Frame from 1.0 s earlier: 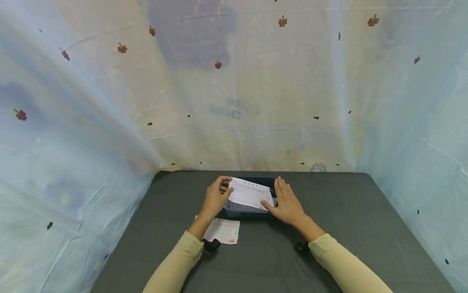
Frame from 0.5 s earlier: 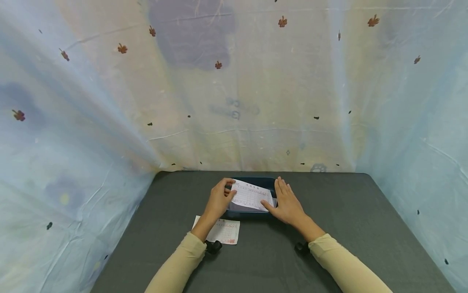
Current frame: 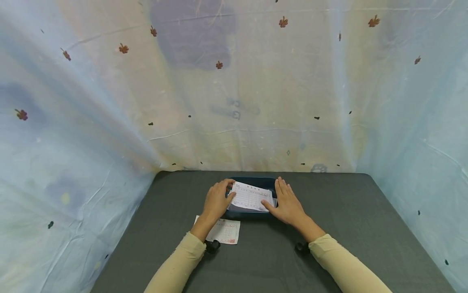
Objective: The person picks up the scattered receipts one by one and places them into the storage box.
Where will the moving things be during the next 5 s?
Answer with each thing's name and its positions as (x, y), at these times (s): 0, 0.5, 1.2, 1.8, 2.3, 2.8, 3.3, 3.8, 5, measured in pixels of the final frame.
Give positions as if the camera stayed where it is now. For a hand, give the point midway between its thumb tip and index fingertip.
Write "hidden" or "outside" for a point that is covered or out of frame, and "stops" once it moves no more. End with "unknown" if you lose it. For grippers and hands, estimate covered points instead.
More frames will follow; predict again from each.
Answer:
off-white receipt with red stamp: (217, 230) (217, 230) (217, 230) (215, 230) (214, 230) (214, 230) (213, 230) (217, 219) (234, 192)
left hand: (233, 188) (219, 188) (203, 209) (199, 220) (198, 223) (197, 223) (195, 219) (196, 212) (215, 187)

